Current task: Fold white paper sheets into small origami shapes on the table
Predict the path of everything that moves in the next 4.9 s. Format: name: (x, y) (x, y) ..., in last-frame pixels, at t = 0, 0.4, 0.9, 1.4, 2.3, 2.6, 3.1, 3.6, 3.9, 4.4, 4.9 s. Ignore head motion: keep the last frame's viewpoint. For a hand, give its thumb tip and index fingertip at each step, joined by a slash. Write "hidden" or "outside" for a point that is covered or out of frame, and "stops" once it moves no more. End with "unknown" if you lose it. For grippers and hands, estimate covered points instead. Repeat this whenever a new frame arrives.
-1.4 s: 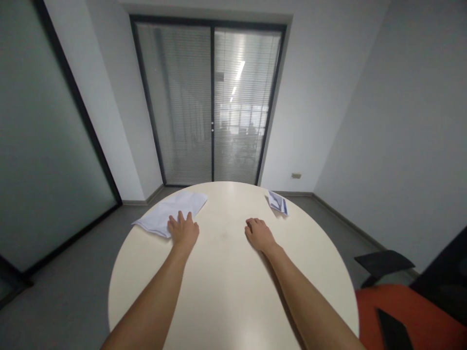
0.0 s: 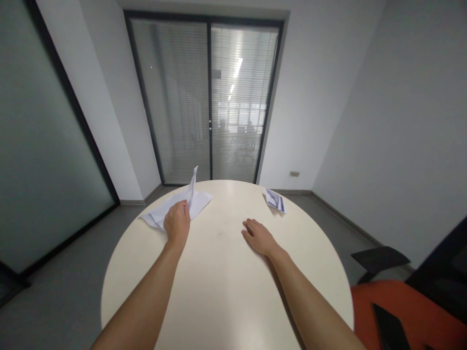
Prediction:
white paper sheet: (182, 200) (219, 212) (231, 231) (228, 233) (233, 239) (237, 240) (236, 241) (235, 241) (233, 240) (227, 234) (227, 234)
left hand: (185, 206)/(187, 203) (226, 234)/(229, 236) (222, 235)/(222, 231) (205, 225)/(194, 218) (216, 237)/(211, 225) (222, 238)/(223, 226) (231, 239)/(226, 225) unknown
right hand: (244, 231)/(243, 225) (261, 210)/(260, 203) (227, 237)/(223, 228) (231, 240)/(228, 228) (226, 243)/(228, 229) (226, 240)/(222, 229) (249, 227)/(258, 218) (245, 227)/(252, 218) (239, 229)/(242, 219) (238, 231)/(244, 220) (241, 230)/(250, 220)

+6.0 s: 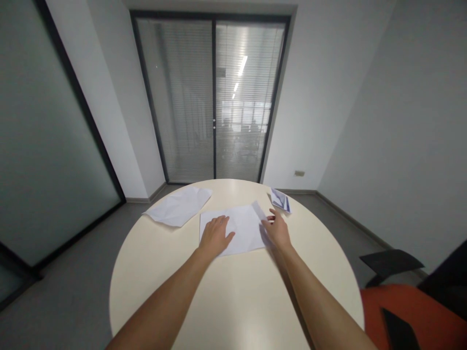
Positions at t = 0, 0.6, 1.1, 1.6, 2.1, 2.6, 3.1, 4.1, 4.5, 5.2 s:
white paper sheet: (235, 228) (238, 196) (241, 222) (252, 240) (235, 225) (235, 223) (235, 222) (238, 218) stops
right hand: (265, 221)/(268, 211) (256, 219)/(247, 215) (242, 231)/(237, 226) (248, 231)/(246, 223) (241, 240)/(237, 228) (239, 256)/(236, 234) (241, 254)/(238, 233) (255, 238)/(252, 231) (260, 224)/(260, 231) (263, 219)/(264, 228)

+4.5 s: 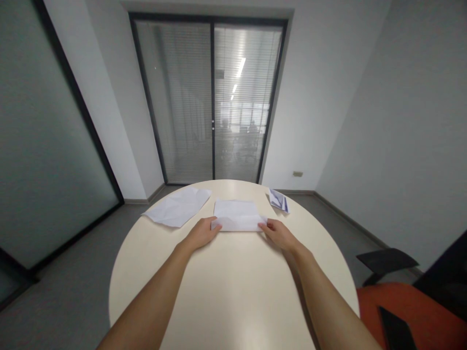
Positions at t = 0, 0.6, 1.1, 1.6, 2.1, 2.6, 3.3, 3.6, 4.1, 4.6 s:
white paper sheet: (238, 217) (239, 220) (240, 217) (240, 217) (241, 215) (241, 217) (242, 218) (242, 219) (241, 223) (242, 226)
left hand: (221, 225)/(220, 228) (221, 225)/(218, 226) (218, 220)/(216, 223) (222, 229)/(219, 220) (220, 225)/(218, 224) (219, 225)/(219, 217) (223, 230)/(223, 216) (220, 227)/(217, 212) (219, 224)/(219, 215) (230, 232)/(233, 220)
right hand: (258, 224)/(258, 231) (262, 219)/(263, 228) (255, 229)/(257, 216) stops

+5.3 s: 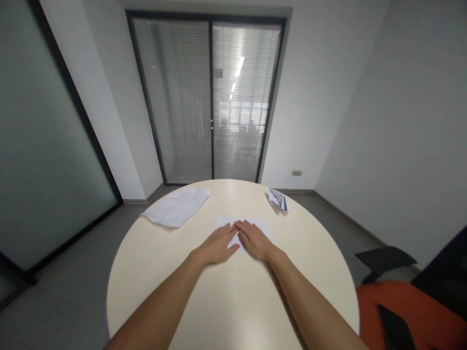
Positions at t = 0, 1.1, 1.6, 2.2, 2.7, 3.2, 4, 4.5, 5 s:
white paper sheet: (242, 234) (241, 233) (239, 233) (234, 228) (234, 226) (235, 223) (241, 216) (243, 224) (237, 238)
left hand: (239, 245)/(241, 229) (234, 240)/(230, 225) (232, 238)/(230, 225) (222, 230)/(221, 221) (234, 243)/(236, 229) (231, 236)/(232, 230) (220, 215)/(217, 219) (219, 219)/(213, 209) (233, 242)/(242, 240)
right hand: (239, 233)/(234, 224) (249, 229)/(252, 220) (242, 234)/(241, 222) (237, 242)/(236, 226) (237, 244)/(239, 224) (253, 233)/(246, 228) (258, 215)/(259, 207) (258, 215)/(261, 210) (253, 222)/(258, 207)

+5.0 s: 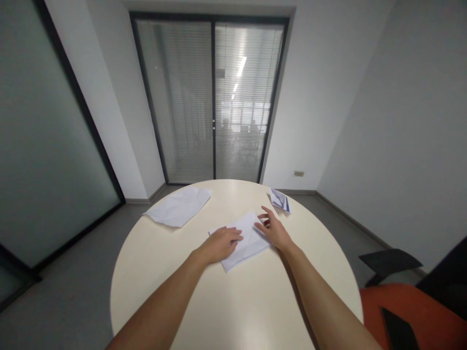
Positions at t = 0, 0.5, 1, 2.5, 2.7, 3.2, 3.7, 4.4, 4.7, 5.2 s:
white paper sheet: (240, 239) (237, 232) (237, 229) (237, 227) (237, 227) (234, 226) stops
left hand: (236, 243)/(245, 241) (237, 240)/(237, 231) (237, 239)/(242, 233) (230, 235)/(229, 224) (230, 236)/(228, 224) (230, 235)/(229, 224) (223, 229)/(221, 221) (228, 236)/(232, 229) (228, 232)/(230, 230) (229, 230)/(230, 231)
right hand: (256, 224)/(261, 208) (244, 237)/(240, 228) (242, 233)/(236, 226) (257, 228)/(260, 215) (260, 226)/(259, 220) (248, 225)/(246, 219) (239, 258)/(240, 228) (245, 237)/(242, 227) (247, 232)/(246, 232) (250, 228)/(249, 231)

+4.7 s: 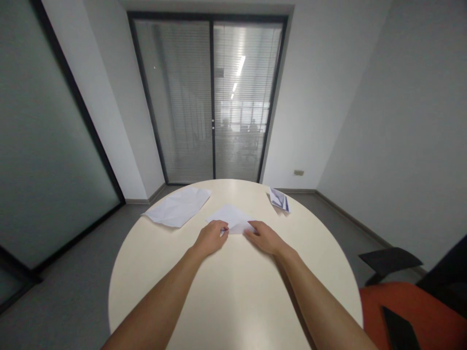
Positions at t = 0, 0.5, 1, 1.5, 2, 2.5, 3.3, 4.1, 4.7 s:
white paper sheet: (231, 222) (233, 222) (233, 221) (233, 222) (234, 223) (235, 229) (234, 237) stops
left hand: (226, 231)/(229, 230) (228, 230)/(228, 231) (227, 231)/(227, 231) (227, 231)/(228, 225) (229, 234)/(229, 228) (236, 241)/(239, 234) stops
right hand: (246, 231)/(245, 231) (249, 228)/(248, 231) (251, 229)/(248, 227) (242, 235)/(233, 227) (241, 236)/(242, 223) (246, 235)/(239, 226) (244, 235)/(245, 222) (243, 242)/(245, 224) (254, 227)/(258, 222)

